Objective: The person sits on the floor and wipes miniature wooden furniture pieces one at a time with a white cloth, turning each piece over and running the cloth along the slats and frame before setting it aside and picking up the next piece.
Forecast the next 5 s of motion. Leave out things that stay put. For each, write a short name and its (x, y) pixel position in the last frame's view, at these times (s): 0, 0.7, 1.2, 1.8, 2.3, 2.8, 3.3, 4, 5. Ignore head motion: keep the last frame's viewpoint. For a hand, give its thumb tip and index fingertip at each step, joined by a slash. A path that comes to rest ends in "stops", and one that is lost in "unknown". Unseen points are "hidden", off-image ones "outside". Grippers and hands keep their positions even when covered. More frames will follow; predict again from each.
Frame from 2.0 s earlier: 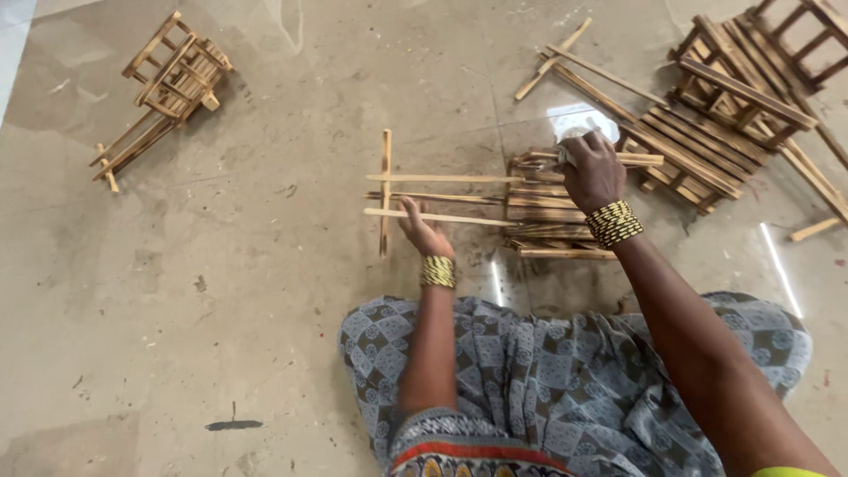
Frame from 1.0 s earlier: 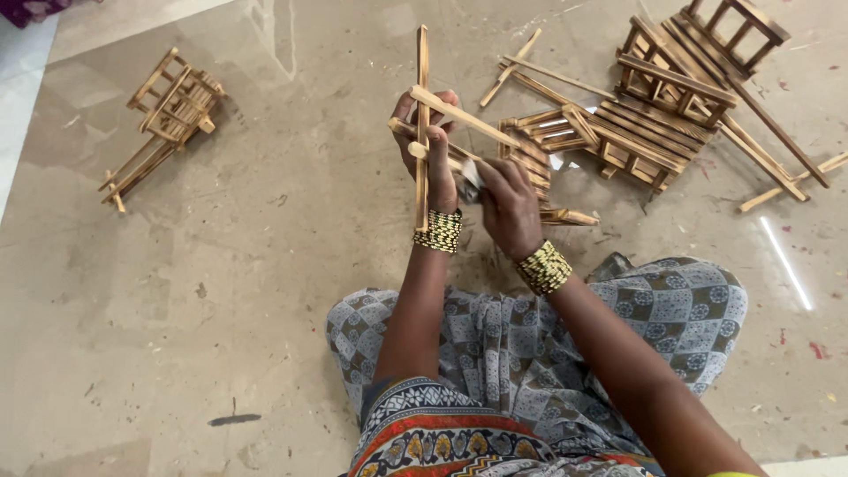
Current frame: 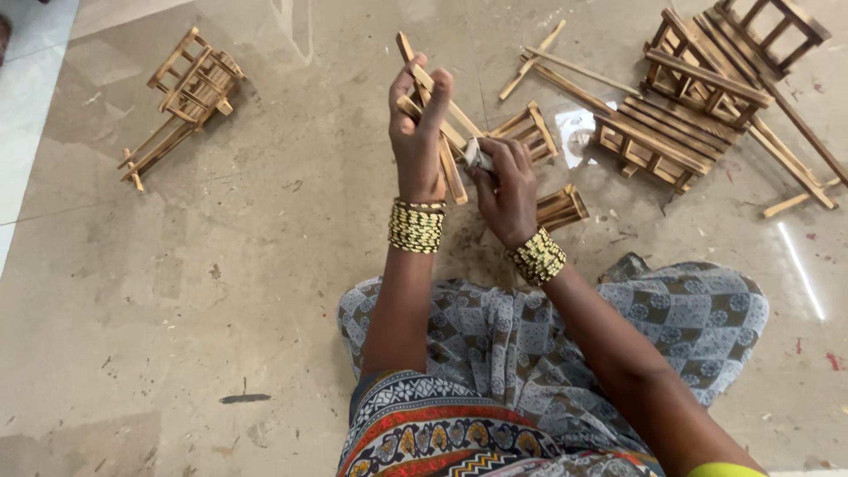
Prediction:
miniature wooden cart: (493, 140) (487, 146) (495, 172) (488, 189) (491, 190) (511, 190) (511, 190) (524, 189) (498, 142)
white cloth: (476, 156) (472, 175) (504, 209) (497, 156) (476, 149) (495, 128) (506, 118) (516, 70) (467, 156)
left hand: (451, 88)/(422, 59) (439, 110)/(417, 67) (446, 138)/(434, 79) (440, 157)/(428, 93) (457, 151)/(445, 83) (480, 139)/(469, 70) (480, 160)/(468, 73) (492, 149)/(476, 74) (452, 103)/(432, 66)
right hand: (474, 163)/(480, 135) (482, 179)/(477, 150) (505, 198)/(503, 177) (508, 151)/(506, 132) (476, 164)/(478, 157) (502, 141)/(503, 121) (514, 118)/(514, 99) (528, 69)/(527, 49) (470, 175)/(474, 135)

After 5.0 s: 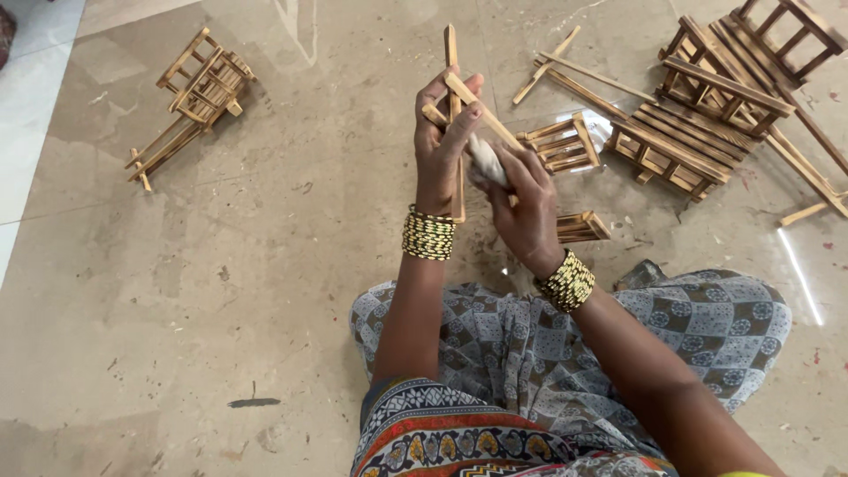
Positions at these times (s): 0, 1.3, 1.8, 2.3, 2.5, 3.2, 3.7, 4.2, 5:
miniature wooden cart: (517, 148) (519, 191) (528, 195) (531, 165) (525, 163) (525, 154) (526, 153) (530, 148) (531, 158)
white cloth: (486, 162) (504, 121) (522, 147) (524, 194) (525, 192) (534, 179) (530, 184) (532, 173) (553, 159)
left hand: (472, 109)/(451, 71) (480, 150)/(471, 86) (490, 120)/(475, 66) (444, 123)/(462, 81) (479, 139)/(470, 112) (515, 135)/(475, 99) (521, 112)/(469, 94) (536, 113)/(490, 94) (542, 109)/(493, 91)
right hand: (488, 181)/(493, 141) (503, 140)/(510, 112) (515, 163)/(523, 133) (522, 204)/(525, 183) (523, 204)/(525, 182) (536, 188)/(533, 169) (528, 193)/(529, 171) (530, 181)/(530, 162) (541, 172)/(550, 147)

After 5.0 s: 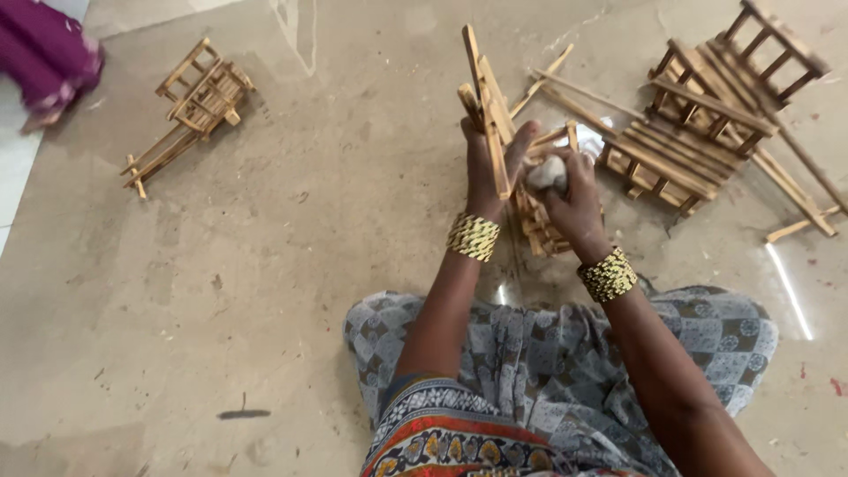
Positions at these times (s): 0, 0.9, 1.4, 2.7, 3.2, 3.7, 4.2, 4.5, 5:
miniature wooden cart: (525, 172) (509, 159) (529, 168) (524, 156) (536, 171) (536, 175) (529, 176) (521, 174) (512, 175)
white cloth: (546, 174) (521, 173) (551, 159) (489, 215) (510, 97) (534, 108) (549, 133) (532, 163) (513, 211)
left hand: (536, 125)/(488, 107) (521, 114)/(484, 104) (548, 112)/(515, 104) (509, 127)/(492, 106) (531, 128)/(511, 111) (539, 138)/(512, 106) (540, 121)/(509, 91) (524, 120)/(495, 97) (513, 133)/(470, 110)
right hand: (535, 186)/(543, 162) (526, 184)/(522, 158) (543, 166)/(554, 151) (510, 216)/(490, 208) (524, 95)/(510, 59) (539, 113)/(537, 87) (555, 145)/(556, 122) (533, 174)/(539, 148) (523, 205)/(526, 187)

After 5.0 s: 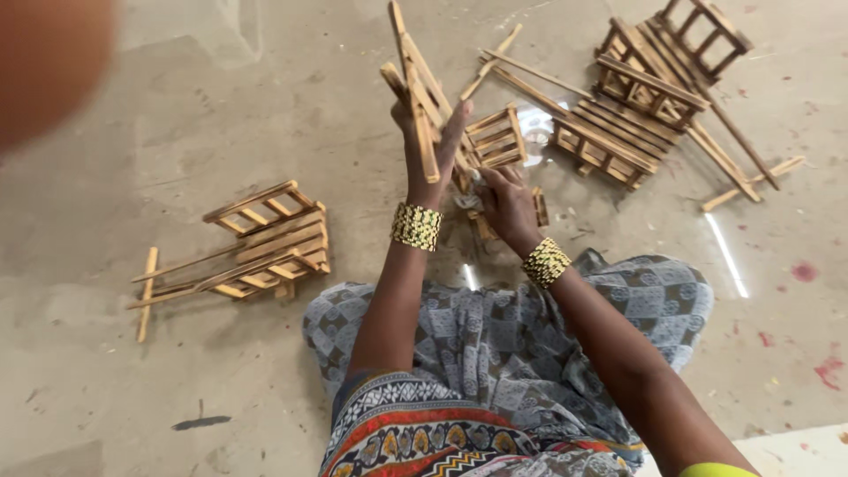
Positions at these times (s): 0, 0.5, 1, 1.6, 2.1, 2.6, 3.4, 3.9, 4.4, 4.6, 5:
miniature wooden cart: (466, 156) (458, 176) (429, 170) (450, 178) (448, 173) (432, 170) (453, 195) (464, 184) stops
white cloth: (470, 193) (526, 201) (475, 205) (464, 153) (504, 163) (511, 208) (495, 150) (485, 138) (492, 197) (495, 218) (494, 217)
left hand: (465, 113)/(421, 91) (452, 161)/(408, 153) (421, 179)/(390, 169) (436, 179)/(424, 163) (428, 178)/(423, 165) (409, 171)/(404, 155) (430, 187)/(436, 206) (478, 220)/(479, 214) (480, 222)/(482, 206) stops
right hand: (480, 187)/(482, 168) (535, 197)/(532, 186) (490, 204)/(484, 188) (469, 180)/(460, 162) (499, 173)/(501, 154) (508, 212)/(504, 209) (504, 150)/(495, 142) (500, 143)/(486, 134) (494, 199)/(490, 192) (505, 217)/(499, 213) (510, 221)/(500, 214)

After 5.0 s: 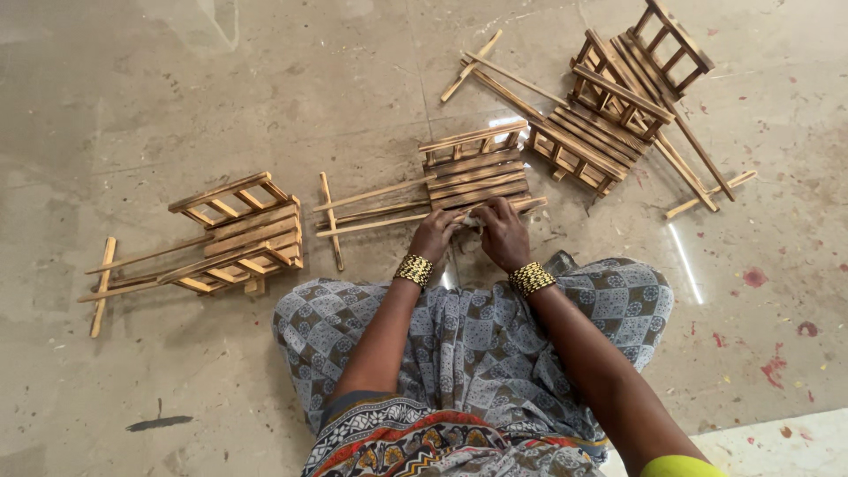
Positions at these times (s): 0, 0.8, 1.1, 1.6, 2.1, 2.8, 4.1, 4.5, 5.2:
miniature wooden cart: (440, 187) (439, 189) (440, 189) (444, 195) (432, 180) (437, 189) (443, 166) (451, 165) (436, 179)
white cloth: (470, 219) (492, 212) (464, 219) (472, 215) (481, 212) (409, 140) (428, 188) (410, 137) (486, 127)
left hand: (458, 222)/(461, 208) (452, 219)/(449, 210) (455, 219)/(450, 211) (365, 206)/(370, 215) (311, 150)/(319, 133) (357, 136)/(364, 88) (372, 128)/(357, 72) (375, 129)/(373, 70) (394, 139)/(364, 105)
right hand: (486, 223)/(476, 215) (499, 214)/(489, 207) (479, 228)/(468, 217) (481, 219)/(462, 210) (481, 217)/(478, 201) (422, 145)/(422, 115) (425, 193)/(427, 171) (414, 148)/(416, 132) (494, 124)/(493, 103)

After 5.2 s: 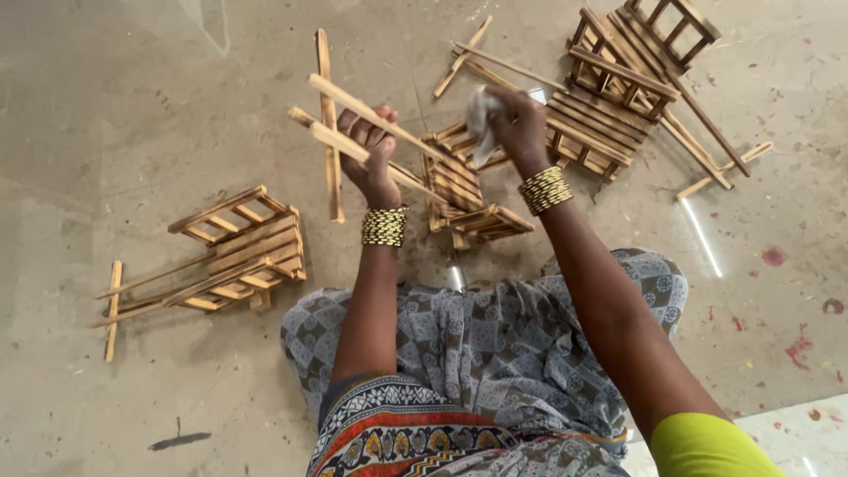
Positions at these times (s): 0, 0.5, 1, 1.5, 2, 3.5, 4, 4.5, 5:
miniature wooden cart: (435, 179) (432, 181) (432, 182) (433, 184) (436, 183) (456, 153) (465, 172) (431, 169) (427, 173)
white cloth: (482, 119) (486, 157) (480, 181) (450, 162) (423, 180) hidden (480, 108) (448, 143) (434, 117)
left hand: (388, 141)/(354, 108) (371, 153)/(340, 115) (371, 153)/(343, 113) (372, 152)/(345, 111) (376, 149)/(348, 107) (481, 150)/(429, 95) (467, 106)/(416, 46) (379, 143)/(364, 35) (390, 134)/(373, 31)
right hand: (491, 115)/(488, 94) (494, 154)/(494, 155) (480, 181)/(483, 169) (450, 159)/(452, 161) (439, 186)/(438, 179) (472, 165)/(472, 150) (481, 120)/(473, 98) (452, 154)/(458, 138) (433, 143)/(449, 95)

